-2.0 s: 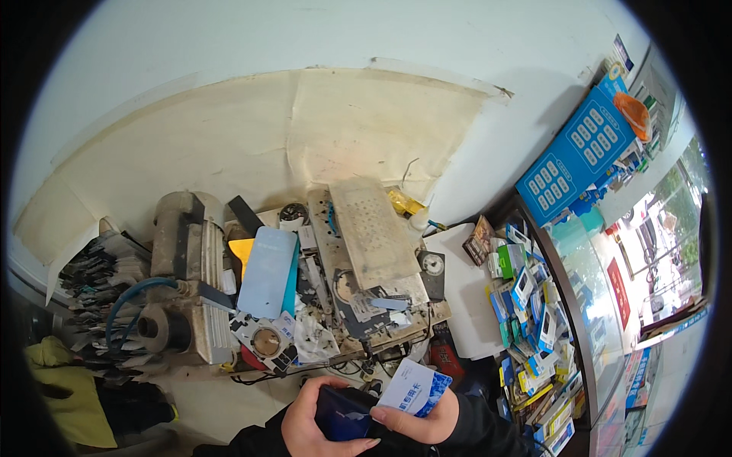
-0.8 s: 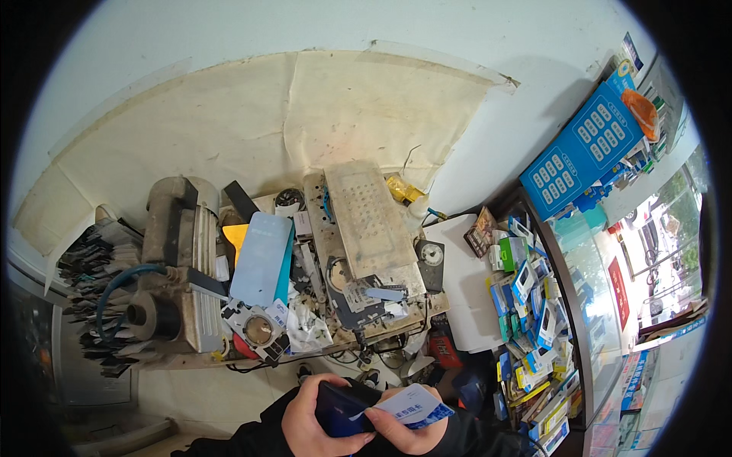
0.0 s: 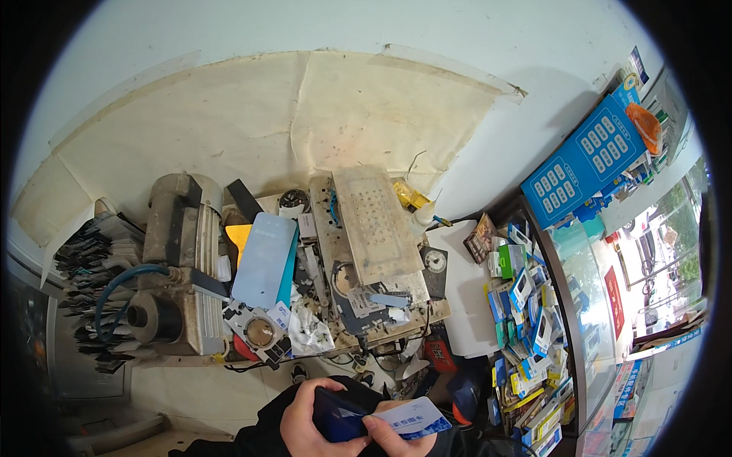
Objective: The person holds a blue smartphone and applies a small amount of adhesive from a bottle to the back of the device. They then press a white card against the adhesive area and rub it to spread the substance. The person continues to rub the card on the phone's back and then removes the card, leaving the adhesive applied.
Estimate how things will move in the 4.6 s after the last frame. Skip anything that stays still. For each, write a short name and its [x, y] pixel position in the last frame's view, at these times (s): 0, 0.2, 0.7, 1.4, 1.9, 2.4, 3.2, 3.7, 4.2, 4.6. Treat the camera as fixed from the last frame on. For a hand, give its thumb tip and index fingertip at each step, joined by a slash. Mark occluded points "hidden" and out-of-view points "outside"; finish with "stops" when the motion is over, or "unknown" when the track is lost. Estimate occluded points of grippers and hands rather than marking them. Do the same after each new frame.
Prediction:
blue smartphone: [342, 416] [341, 417] [345, 415] [344, 422] [342, 424] [348, 430] [361, 442] [374, 453] [379, 453] [381, 454]
white and blue card: [411, 420] [408, 423] [413, 422] [406, 431] [400, 439] [415, 431] [397, 420] [392, 407] [383, 403] [385, 402]
left hand: [366, 440]/[337, 384] [366, 441]/[337, 384] [368, 443]/[340, 379] [366, 445]/[341, 385] [364, 450]/[338, 387] [374, 453]/[343, 393] outside/[361, 405] outside/[384, 420] outside/[378, 417] outside/[379, 418]
right hand: [371, 435]/[359, 421] [366, 432]/[353, 423] [378, 430]/[378, 432] [373, 442]/[363, 437] [369, 451]/[358, 446] [382, 447]/[369, 443] [382, 437]/[380, 438] [371, 424]/[370, 425] [364, 418]/[371, 423] [369, 421]/[372, 423]

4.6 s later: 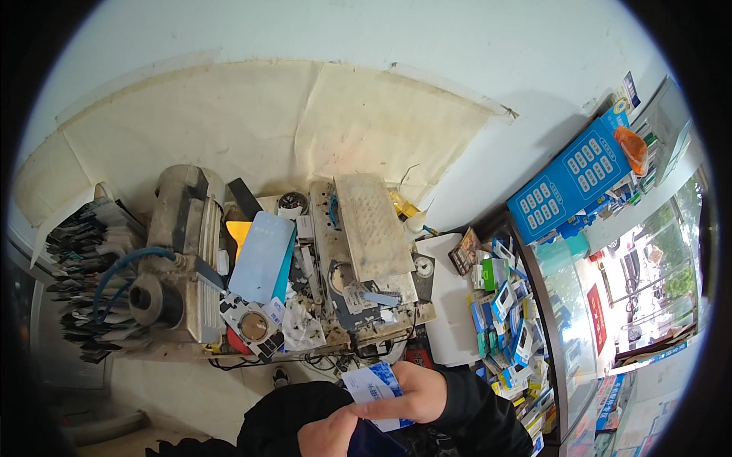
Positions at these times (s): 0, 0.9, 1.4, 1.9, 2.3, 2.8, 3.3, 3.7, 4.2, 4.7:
blue smartphone: [374, 443] [379, 445] [386, 448] [390, 448] outside [372, 444] [307, 415] [321, 420] [337, 426] [330, 424]
white and blue card: [376, 394] [382, 395] [379, 402] [405, 402] [390, 428] [420, 413] [386, 434] [399, 438] [398, 433] [396, 419]
left hand: outside/[371, 409] outside/[377, 418] [390, 456]/[381, 417] outside/[376, 433] outside outside/[348, 405] [243, 349]/[300, 333] [265, 357]/[319, 352] [291, 361]/[347, 365] [293, 366]/[335, 372]
right hand: [362, 411]/[363, 415] [365, 408]/[366, 411] [366, 422]/[379, 425] [389, 425]/[398, 426] [387, 452]/[387, 449] [413, 438]/[394, 433] [365, 453]/[355, 439] [377, 452]/[365, 430] [378, 444]/[365, 417] [377, 424]/[368, 412]

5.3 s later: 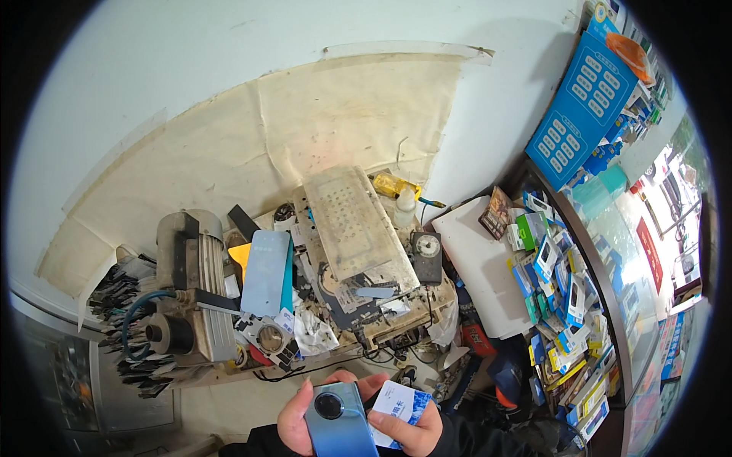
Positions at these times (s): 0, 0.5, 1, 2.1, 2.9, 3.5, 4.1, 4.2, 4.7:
blue smartphone: [340, 427] [342, 433] [343, 436] [294, 405] [320, 419] [312, 422] [313, 429] stops
white and blue card: [399, 412] [398, 411] [395, 413] [341, 367] [383, 398] [373, 399] [378, 414] [382, 417] [373, 409]
small translucent needle-tip bottle: [405, 203] [405, 203] [405, 203] [464, 325] [427, 455] outside outside outside [393, 456]
left hand: [306, 376]/[352, 379] [314, 390]/[350, 392] [316, 396]/[366, 387] [237, 376]/[315, 373] [261, 380]/[351, 393] [254, 386]/[344, 396] [254, 392]/[339, 406] [257, 394]/[343, 405] [257, 398]/[346, 409]
right hand: [372, 419]/[363, 391] [375, 418]/[369, 409] [377, 421]/[362, 404] [453, 351]/[459, 286] outside outside outside outside outside/[408, 436]

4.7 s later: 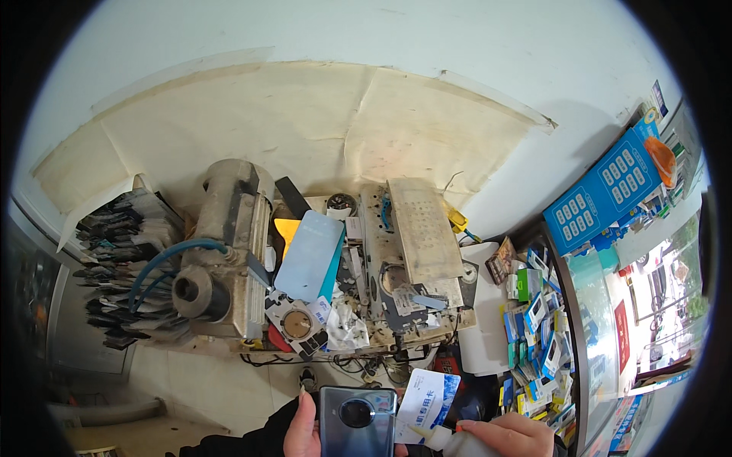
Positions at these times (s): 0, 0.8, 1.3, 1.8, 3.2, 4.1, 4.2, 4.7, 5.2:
blue smartphone: [357, 427] [364, 423] [372, 427] [369, 424] [370, 431] [340, 415] [345, 418] [405, 418] [435, 417]
white and blue card: [427, 407] [429, 400] [431, 404] [432, 404] [440, 418] [400, 398] [404, 398] [456, 400] [470, 403]
small translucent needle-tip bottle: [463, 446] [446, 443] [454, 436] [472, 436] [499, 440] [457, 236] [454, 233] [465, 233] [465, 233]
left hand: [294, 388]/[395, 407] [312, 383]/[400, 392] [324, 387]/[405, 398] [317, 386]/[403, 406] [301, 383]/[408, 411] [280, 385]/[369, 393] [294, 389]/[374, 392] [361, 386]/[430, 396] [395, 396]/[443, 400]
right hand: outside/[471, 428] outside/[447, 452] [455, 453]/[455, 416] outside/[474, 418] outside/[495, 423] [447, 245]/[462, 232] [443, 245]/[456, 229] [443, 407]/[433, 401] [451, 406]/[451, 402]

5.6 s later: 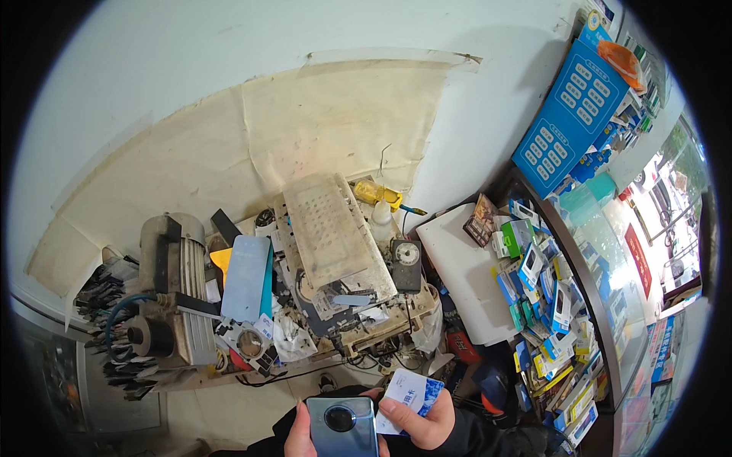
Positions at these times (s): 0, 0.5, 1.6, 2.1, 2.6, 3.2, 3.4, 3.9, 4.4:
blue smartphone: [343, 432] [341, 429] [338, 435] [336, 438] [338, 435] [340, 438] [339, 440] [336, 443] [337, 447]
left hand: [302, 406]/[357, 410] [292, 403]/[355, 405] [315, 407]/[331, 407] [293, 421]/[345, 405] [291, 417]/[341, 403] [296, 424]/[340, 414] [292, 434]/[328, 427] stops
right hand: [383, 408]/[382, 402] [374, 411]/[378, 419] [376, 402]/[376, 413] [377, 421]/[376, 421] [379, 413]/[375, 422] [381, 405]/[383, 414] [378, 409]/[374, 412] [370, 420]/[370, 418] [370, 418]/[368, 425]

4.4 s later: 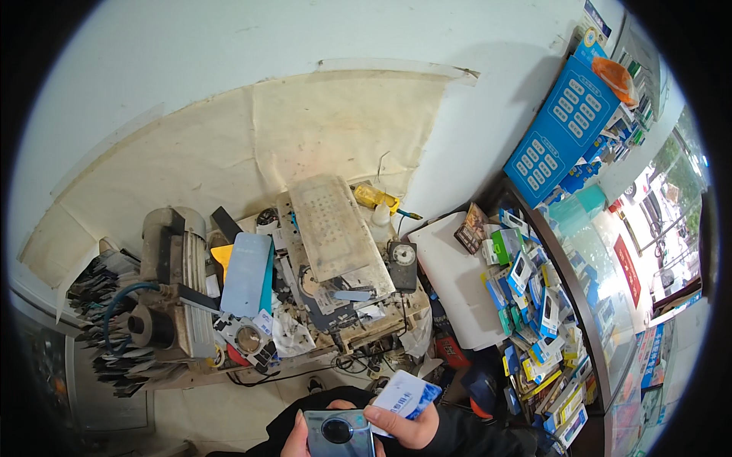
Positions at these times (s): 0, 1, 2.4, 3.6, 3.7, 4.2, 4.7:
blue smartphone: [340, 438] [346, 439] [354, 432] [355, 450] [356, 449] [351, 439] [354, 436]
white and blue card: [404, 401] [403, 398] [388, 384] [394, 410] [392, 407] [409, 398] [416, 395]
left hand: [298, 426]/[329, 414] [306, 414]/[367, 420] [320, 399]/[394, 427] [340, 409]/[371, 420] [339, 407]/[374, 420] [333, 399]/[395, 428] [329, 397]/[395, 429]
right hand: [371, 409]/[369, 415] [382, 411]/[381, 414] [371, 398]/[372, 400] [388, 440]/[365, 425] [385, 436]/[366, 422] [384, 416]/[382, 416] [384, 410]/[380, 409]

